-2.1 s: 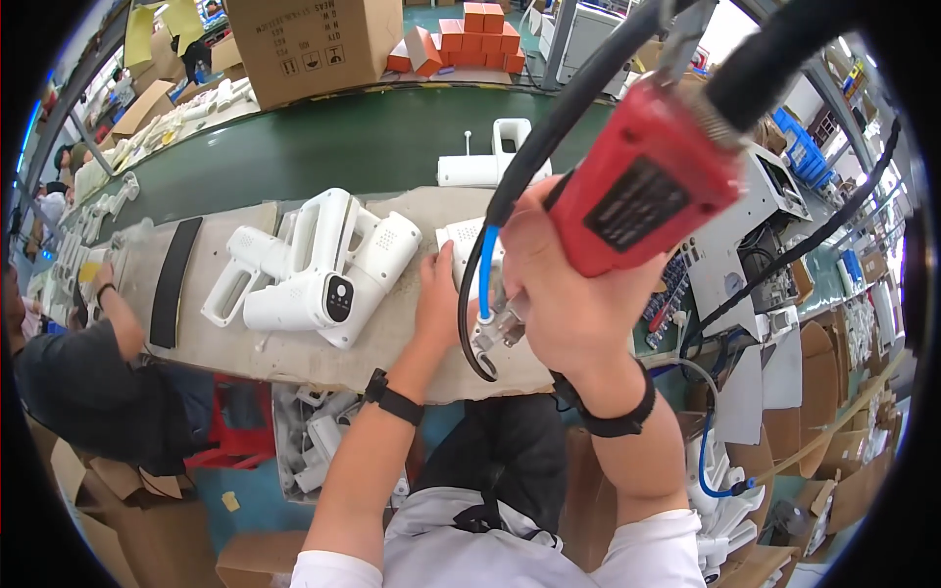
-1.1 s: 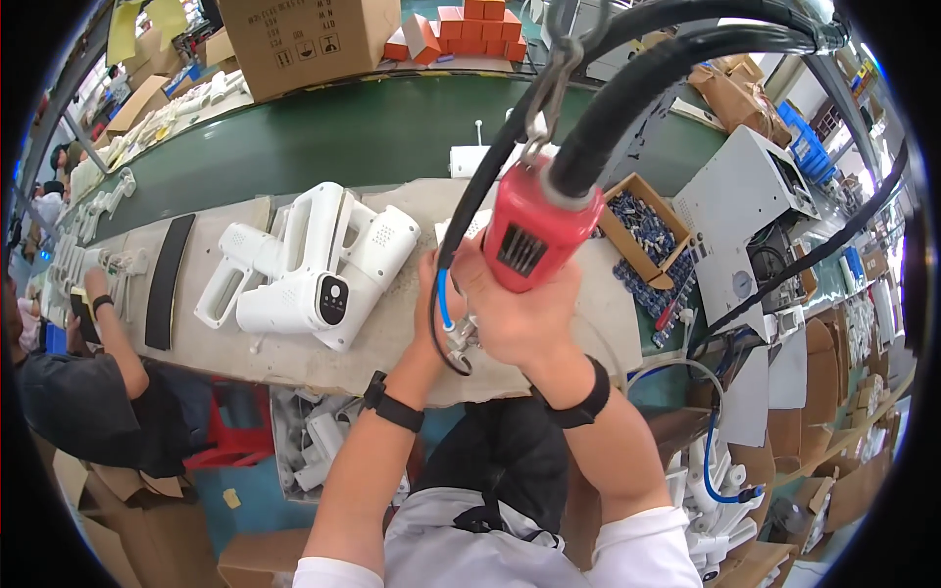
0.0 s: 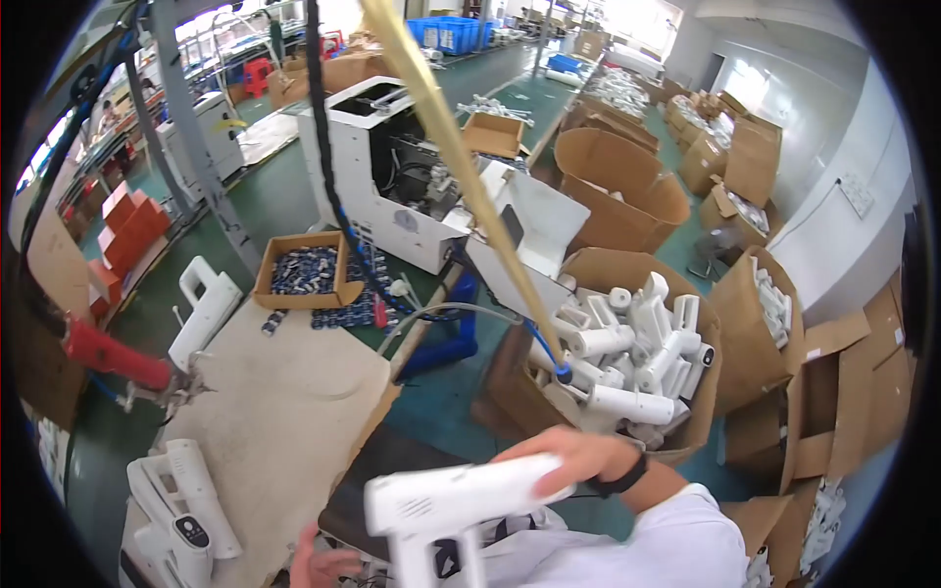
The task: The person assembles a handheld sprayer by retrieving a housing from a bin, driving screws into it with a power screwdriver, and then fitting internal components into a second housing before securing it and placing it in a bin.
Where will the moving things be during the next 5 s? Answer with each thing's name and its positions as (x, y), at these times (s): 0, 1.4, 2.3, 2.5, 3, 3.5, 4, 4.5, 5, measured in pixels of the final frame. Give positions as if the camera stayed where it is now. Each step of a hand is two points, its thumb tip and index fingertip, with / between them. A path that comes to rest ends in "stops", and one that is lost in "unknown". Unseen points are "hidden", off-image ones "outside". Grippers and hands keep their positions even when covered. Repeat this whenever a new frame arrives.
red power screwdriver: (121, 360) (121, 360) (121, 360) (121, 360) (121, 360) (156, 334) (288, 266) (213, 283) (252, 239)
white sprayer housing with wiring: (204, 313) (227, 302) (201, 311) (219, 368) (229, 398) (246, 399) (274, 401) (261, 443) (250, 420)
white sprayer cover half: hidden hidden hidden hidden hidden hidden (288, 383) (273, 417) (249, 397)
left hand: (350, 587)/(305, 534) (297, 511)/(287, 505) (288, 498)/(280, 494) (293, 501)/(288, 498) (254, 491)/(245, 483) (197, 378)/(184, 369) (273, 432)/(236, 414) (285, 438)/(238, 404) (256, 396)/(237, 365)
right hand: (536, 494)/(500, 466) (216, 334)/(196, 314) (220, 338)/(200, 302) (258, 379)/(221, 370) (283, 331)/(247, 315) (162, 374)/(165, 322) (278, 316)/(285, 262) (211, 340)/(210, 287) (235, 307)/(239, 269)

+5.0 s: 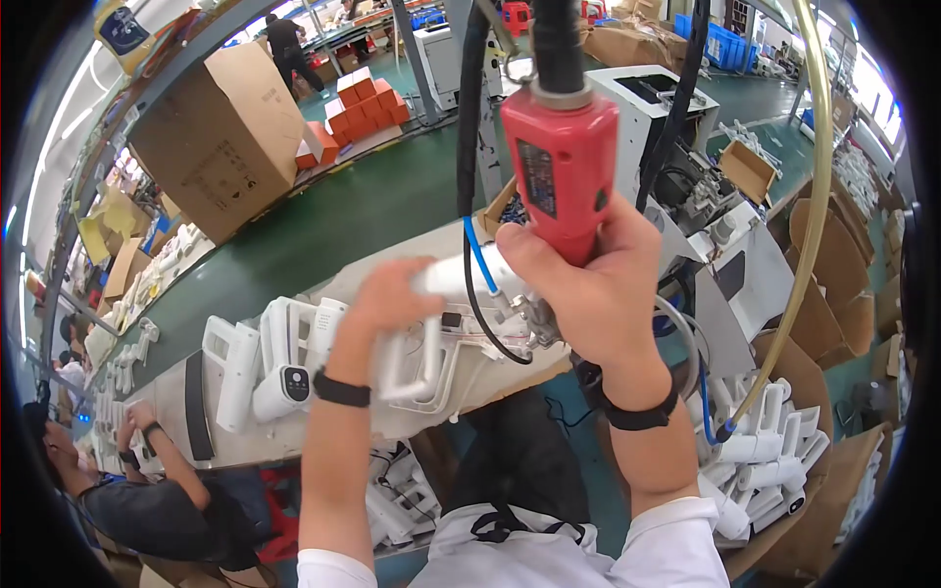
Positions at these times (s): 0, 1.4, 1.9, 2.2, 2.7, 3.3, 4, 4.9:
red power screwdriver: (562, 184) (598, 229) (574, 235) (560, 239) (595, 218) (446, 166) (432, 216) (432, 216)
white sprayer housing with wiring: (453, 345) (453, 345) (453, 345) (453, 345) (438, 321) (384, 346) (344, 374) (348, 368)
white sprayer cover half: (434, 301) (405, 260) stops
left hand: (441, 304)/(436, 269) (382, 346)/(386, 317) (399, 361)/(393, 345) (415, 369)/(407, 355) (517, 345)/(518, 302) (440, 351)/(408, 319) (440, 337)/(434, 329) (436, 338)/(435, 334)
right hand: (510, 234)/(525, 201) (532, 255)/(546, 213) (517, 268)/(532, 236) (508, 272)/(526, 249) (557, 252)/(570, 219) (404, 197)/(428, 169) (465, 340)/(486, 311) (457, 331)/(452, 316)

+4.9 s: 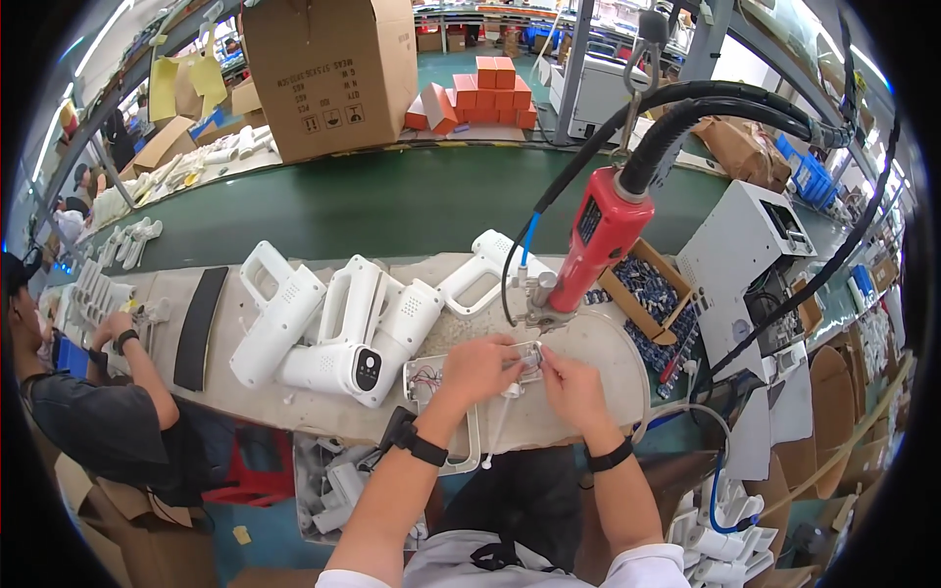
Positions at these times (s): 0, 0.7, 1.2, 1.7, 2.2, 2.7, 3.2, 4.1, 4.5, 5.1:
white sprayer housing with wiring: (463, 382) (468, 376) (466, 378) (461, 380) (465, 380) (503, 380) (510, 366) (536, 365) (534, 365) (548, 367)
white sprayer cover half: (493, 266) (493, 266) (493, 266) (493, 266) (493, 266) (499, 264) (579, 261) (516, 341) (509, 341) (503, 347)
left hand: (521, 364)/(516, 358) (516, 364)/(507, 361) (522, 364)/(515, 357) (505, 352)/(514, 346) (499, 356)/(503, 346) (481, 366)/(483, 344) (468, 402)/(426, 356) (450, 325)/(460, 314) (454, 320)/(464, 312) (461, 326)/(463, 315)
right hand: (546, 366)/(545, 349) (541, 348)/(542, 345) (545, 371)/(546, 365) (525, 397)/(520, 379) (529, 395)/(516, 374) (565, 306)/(574, 284) (606, 298)/(629, 279) (588, 350)/(589, 313) (577, 359)/(580, 325) (576, 348)/(578, 320)

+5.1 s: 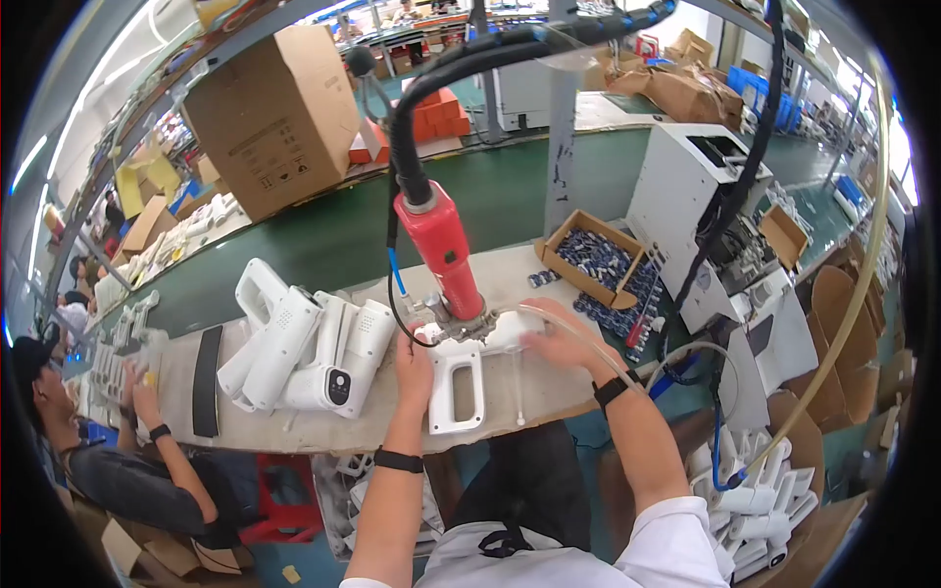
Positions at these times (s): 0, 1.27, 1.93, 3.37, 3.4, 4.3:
red power screwdriver: (443, 253) (443, 253) (438, 226) (676, 272) (676, 272) (562, 243)
white sprayer housing with wiring: (473, 353) (456, 375) (444, 379) stops
white sprayer cover half: (473, 345) (456, 367) (444, 370) stops
left hand: (419, 334)/(422, 323) (401, 370)/(390, 355) (419, 383)/(398, 361) (494, 381)/(504, 358) (498, 381)/(505, 356) (518, 374)/(504, 351)
right hand: (528, 332)/(525, 304) (481, 359)/(485, 361) (397, 266)/(408, 225) (549, 270)/(557, 250) (550, 270)/(557, 250) (505, 246)/(516, 242)

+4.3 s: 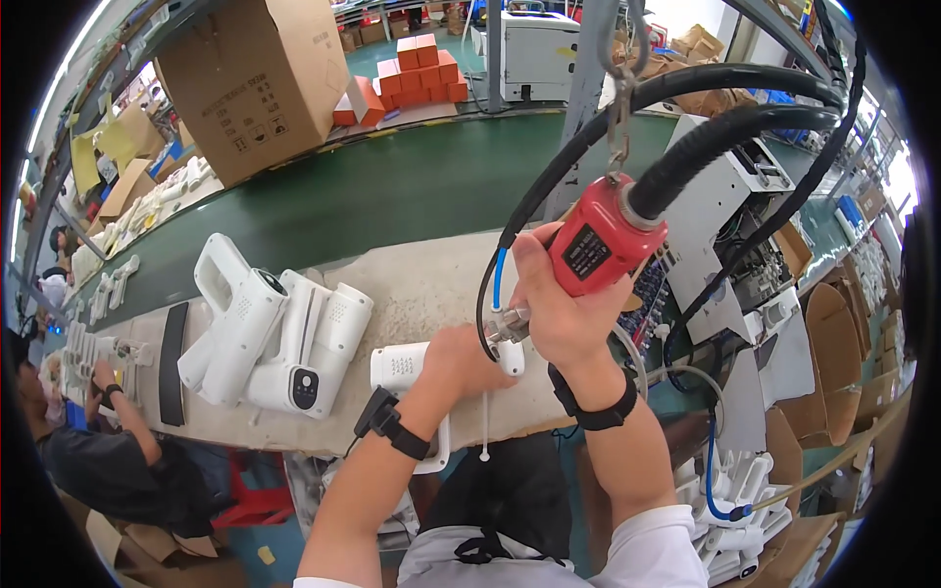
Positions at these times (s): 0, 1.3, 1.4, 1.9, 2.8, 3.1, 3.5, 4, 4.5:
red power screwdriver: (593, 250) (606, 249) (531, 231) (453, 240) (509, 243) (470, 252) (453, 250) (478, 263) (542, 262)
white sprayer housing with wiring: (426, 376) (441, 380) (448, 380) stops
white sprayer cover half: (421, 367) (443, 368) (454, 370) stops
left hand: (507, 376)/(493, 349) (451, 408)/(432, 348) (459, 407)/(441, 347) (464, 404)/(439, 348) (457, 408)/(430, 354) (458, 408)/(435, 354) (460, 410)/(435, 350) (461, 407)/(436, 353) (461, 409)/(433, 358)
right hand: (517, 244)/(530, 239) (476, 254)/(497, 256) (437, 239)/(455, 240) (388, 252)/(402, 256) (544, 268)/(448, 217) (378, 284)/(407, 248) (380, 272)/(405, 266) (398, 275)/(424, 266) (443, 259)/(472, 244)

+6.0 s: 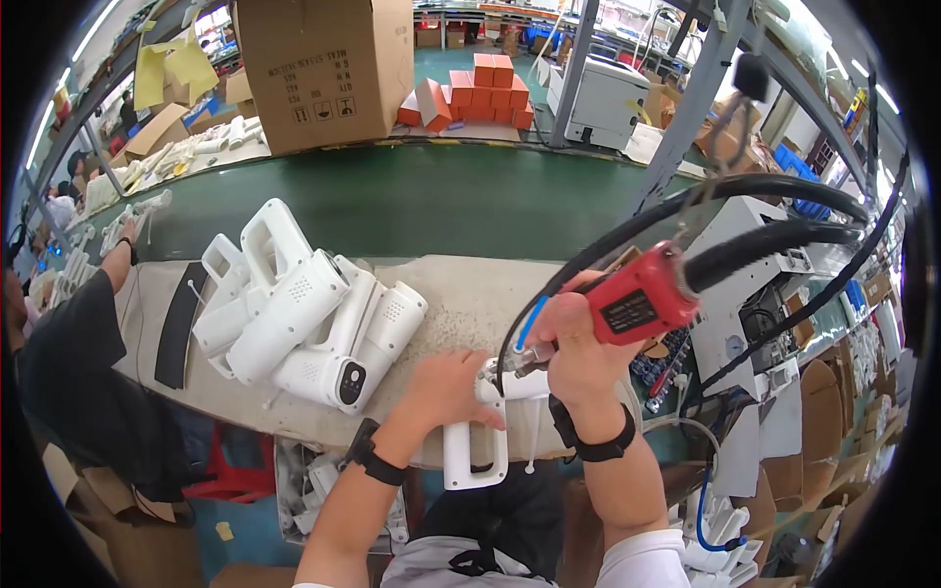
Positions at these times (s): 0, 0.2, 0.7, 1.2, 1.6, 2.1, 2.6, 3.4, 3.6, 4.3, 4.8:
red power screwdriver: (629, 306) (590, 292) (647, 330) (689, 363) (654, 414) (606, 462) (628, 460) (713, 407) (721, 425) (666, 296) (605, 250)
white sprayer housing with wiring: (494, 394) (494, 397) (494, 399) (503, 402) (504, 407) (501, 407) (502, 408) (494, 400) (494, 400) (494, 386) (452, 490)
white sprayer cover half: (497, 387) (496, 388) (495, 389) (505, 393) (505, 396) (502, 397) (503, 399) (498, 385) (498, 385) (496, 380) (457, 489)
left hand: (501, 424)/(485, 360) (502, 427)/(480, 365) (501, 425)/(476, 376) (494, 430)/(478, 373) (492, 439)/(481, 378) (486, 422)/(480, 381) (495, 430)/(483, 381) (503, 402)/(508, 391) (507, 406)/(512, 402) (489, 401)/(476, 345) (434, 509)/(429, 459)
right hand: (565, 291)/(575, 275) (530, 282)/(540, 279) (567, 318)/(577, 301) (725, 392)/(667, 337) (673, 464)/(636, 383) (559, 501)/(561, 431) (614, 512)/(607, 429) (692, 440)/(640, 356) (735, 448)/(670, 371) (743, 302)/(633, 255) (500, 482)/(537, 413)

